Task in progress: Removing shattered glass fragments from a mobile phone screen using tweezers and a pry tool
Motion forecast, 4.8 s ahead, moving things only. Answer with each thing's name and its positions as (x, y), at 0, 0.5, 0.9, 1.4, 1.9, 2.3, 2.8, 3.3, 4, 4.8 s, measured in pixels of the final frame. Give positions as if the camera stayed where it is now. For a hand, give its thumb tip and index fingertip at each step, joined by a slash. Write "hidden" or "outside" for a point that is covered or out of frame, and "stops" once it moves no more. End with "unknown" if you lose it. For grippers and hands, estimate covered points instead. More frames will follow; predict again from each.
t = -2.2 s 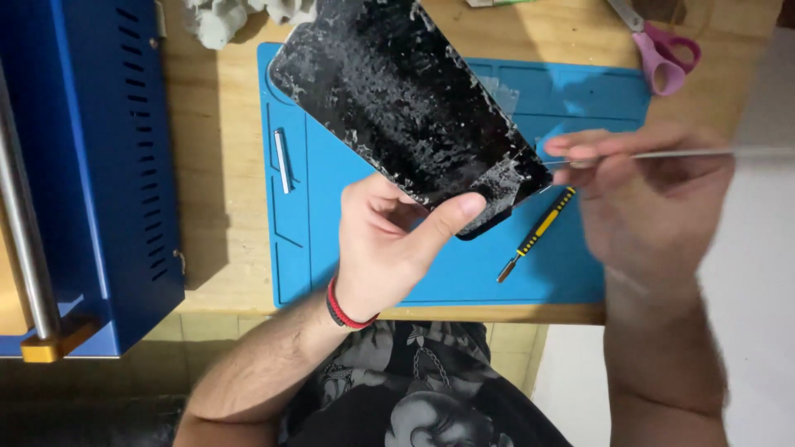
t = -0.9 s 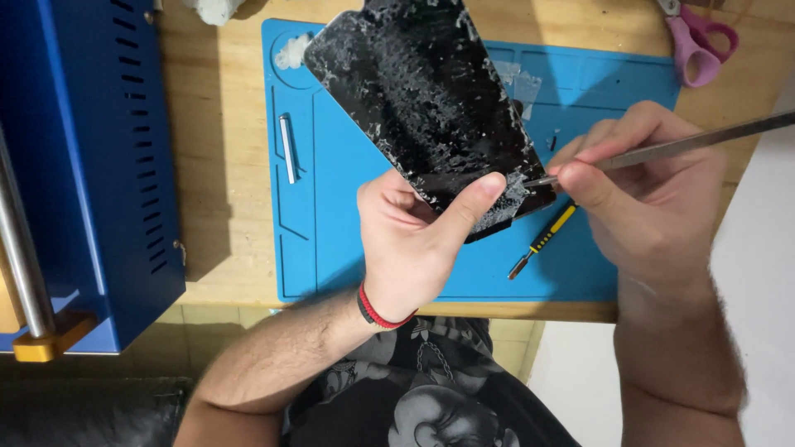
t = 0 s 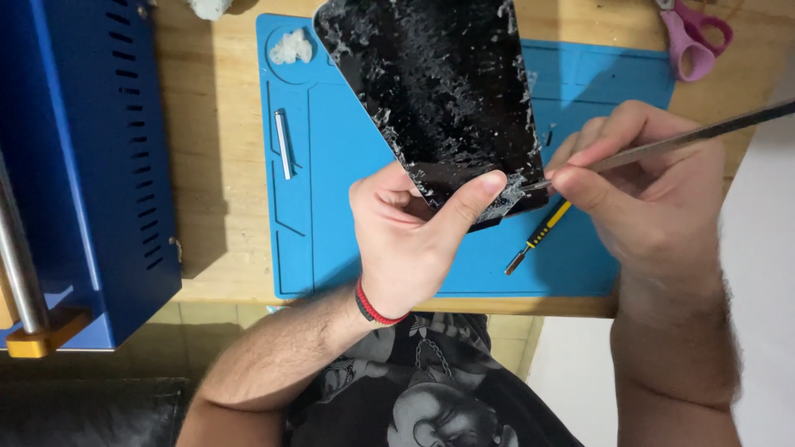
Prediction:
black phone with shattered screen: (437, 97) (463, 87) (483, 94) (496, 108) (443, 104) (415, 108) (412, 112) (306, 92) (344, 107) (349, 107)
steel scalpel: (666, 145) (653, 139) (637, 137) (620, 134) (628, 126) (632, 145) (620, 156) (648, 133) (594, 158) (592, 160)
left hand: (495, 179)/(473, 205) (500, 176)/(487, 193) (505, 182)/(483, 201) (506, 188)/(490, 202) (485, 179)/(456, 204) (481, 179)/(465, 183) (481, 176)/(467, 172) (407, 156)/(389, 140) (431, 147)/(409, 135) (440, 152)/(419, 137)
right hand: (556, 176)/(581, 169) (549, 174)/(575, 174) (546, 181)/(566, 179) (540, 189)/(561, 184) (540, 172)/(557, 167) (534, 180)/(556, 176) (529, 186)/(549, 181) (616, 145)/(615, 131) (529, 155)/(540, 145) (522, 176)/(536, 167)

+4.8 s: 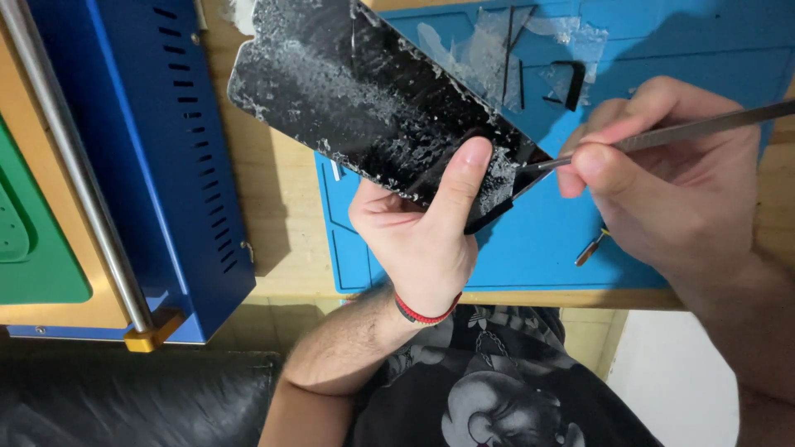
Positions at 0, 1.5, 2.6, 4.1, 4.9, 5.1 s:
black phone with shattered screen: (379, 109) (371, 105) (369, 117) (432, 94) (569, 75) (552, 174)
steel scalpel: (671, 135) (669, 170) (617, 191) (621, 58) stops
left hand: (478, 145)/(455, 131) (433, 129)/(460, 101) (433, 132)/(446, 138) (455, 112)/(511, 54) (471, 149)/(489, 159) (446, 118)/(547, 104)
right hand: (580, 160)/(598, 149) (597, 149)/(590, 143) (560, 184)/(559, 189) (610, 46)/(595, 25) (774, 17)/(772, 33) (641, 85)/(634, 79)

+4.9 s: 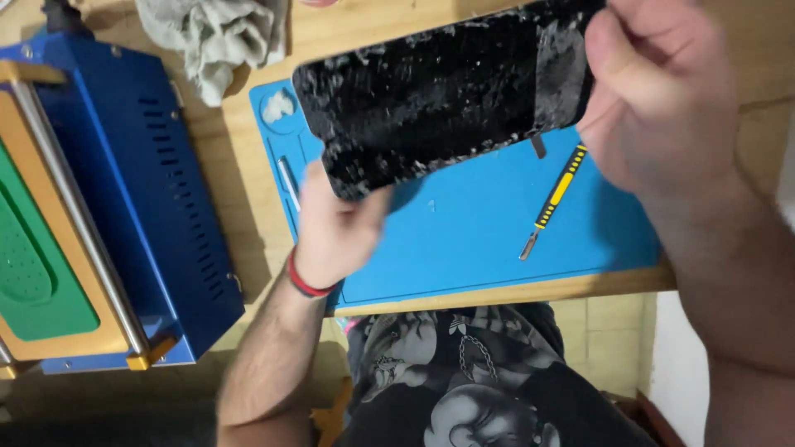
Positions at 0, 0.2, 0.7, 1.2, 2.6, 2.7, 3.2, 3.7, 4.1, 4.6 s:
black phone with shattered screen: (453, 97) (458, 178) (434, 197) (438, 203) (450, 205) (447, 206) (436, 200) (446, 204) (448, 204) (519, 91)
left hand: (383, 166)/(398, 172) (313, 144)/(430, 122) (443, 178)/(443, 132) (443, 186)/(448, 122) (465, 182)/(463, 100) (452, 189)/(462, 109) (448, 198)/(454, 111) (459, 209)/(468, 121) (457, 208)/(470, 128) (223, 122)/(367, 62)
right hand: (592, 30)/(587, 43) (508, 96)/(503, 93) (463, 138)/(467, 126) (468, 130)/(478, 134) (477, 135)/(483, 123) (473, 144)/(488, 133) (452, 159)/(461, 150) (460, 178)/(479, 163) (525, 121)/(552, 98) (619, 30)/(645, 34)

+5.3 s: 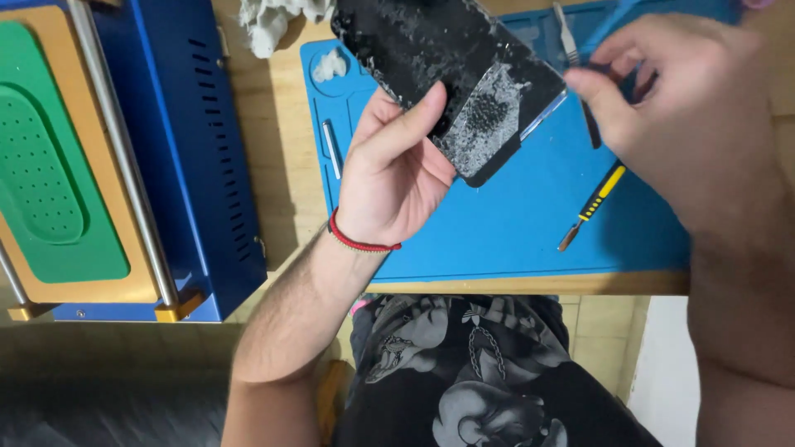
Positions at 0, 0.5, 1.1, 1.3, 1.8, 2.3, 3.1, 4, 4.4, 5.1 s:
black phone with shattered screen: (445, 68) (446, 87) (446, 87) (445, 89) (387, 95) (402, 86) (382, 86) (391, 83) (389, 71) (428, 60)
steel scalpel: (574, 65) (607, 61) (637, 61) (628, 60) (672, 73) (686, 77) (663, 55) (706, 66) (687, 99) (680, 158)
left hand: (439, 104)/(438, 92) (427, 115)/(443, 59) (435, 123)/(455, 67) (438, 124)/(452, 67) (411, 145)/(393, 122) (427, 133)/(412, 104) (440, 128)/(409, 81) (468, 135)/(452, 116) (438, 123)/(425, 93) (349, 80)/(444, 84)
right hand: (566, 65)/(608, 81) (608, 76)/(628, 76) (598, 85)/(613, 62) (592, 98)/(592, 61) (598, 86)/(590, 79) (692, 33)/(714, 29) (646, 60)/(643, 61) (657, 98)/(648, 90) (625, 136)/(628, 127) (678, 163)/(678, 170)

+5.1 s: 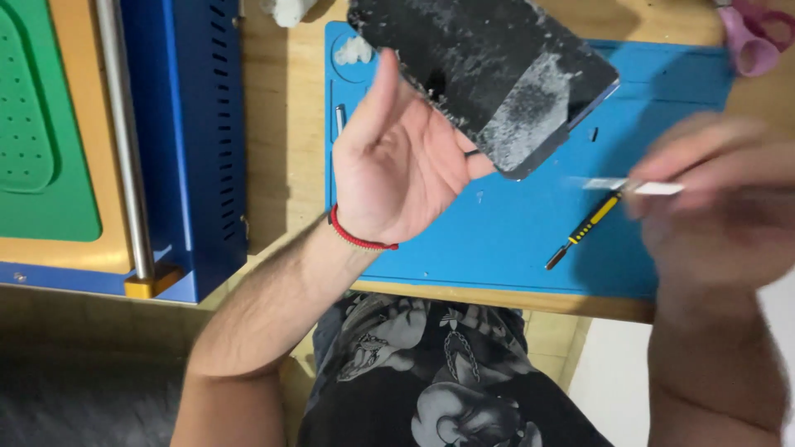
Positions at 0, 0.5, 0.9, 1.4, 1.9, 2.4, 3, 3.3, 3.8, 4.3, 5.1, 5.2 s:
black phone with shattered screen: (478, 56) (473, 75) (453, 80) (435, 87) (432, 87) (428, 86) (410, 81) (416, 85) stops
steel scalpel: (689, 191) (725, 124) (702, 141) (686, 143) (692, 143) (676, 144) (656, 132) (674, 134) (665, 136) stops
left hand: (387, 61)/(494, 82) (507, 133)/(501, 88) (509, 134)/(455, 185) (494, 124)/(493, 119) (492, 119)/(430, 169) (502, 123)/(492, 122) (492, 115)/(464, 149) (490, 119)/(483, 112) (495, 127)/(489, 128) (498, 133)/(489, 137) (504, 128)/(485, 132) (501, 128)/(484, 129)
right hand: (685, 195)/(679, 202) (676, 127)/(695, 108) (641, 124)/(672, 125) (644, 123)/(669, 123) (667, 126)/(692, 124) (632, 125)/(653, 124) (621, 124)/(634, 131) (642, 121)/(652, 122) (625, 133)/(646, 126) (619, 137)/(643, 137) (621, 129)/(635, 128) (614, 132)/(630, 128)

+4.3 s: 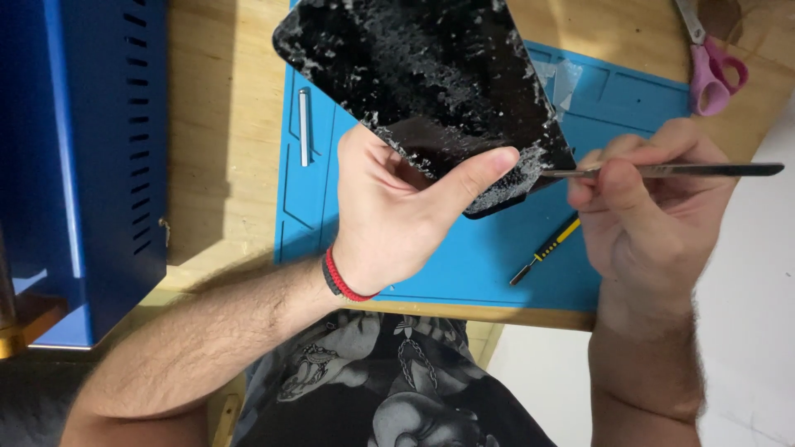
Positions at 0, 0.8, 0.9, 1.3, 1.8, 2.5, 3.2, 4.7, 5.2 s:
black phone with shattered screen: (425, 89) (427, 90) (425, 87) (417, 90) (428, 86) (419, 88) (416, 77) (445, 105) (454, 104)
steel scalpel: (661, 171) (661, 170) (661, 168) (667, 166) (670, 159) (658, 160) (651, 158) (721, 159) (700, 149)
left hand: (513, 154)/(500, 156) (519, 148)/(498, 150) (514, 146)/(496, 145) (516, 152)/(500, 145) (517, 143)/(488, 174) (494, 135)/(456, 191) (504, 134)/(421, 189) (511, 157)/(495, 116) (523, 151)/(512, 142)
right hand: (614, 165)/(637, 167) (618, 157)/(632, 158) (611, 159)/(627, 157) (612, 161)/(628, 159) (623, 153)/(638, 153) (606, 156)/(620, 157) (601, 158)/(615, 157) (678, 151)/(680, 143) (618, 153)/(643, 152)

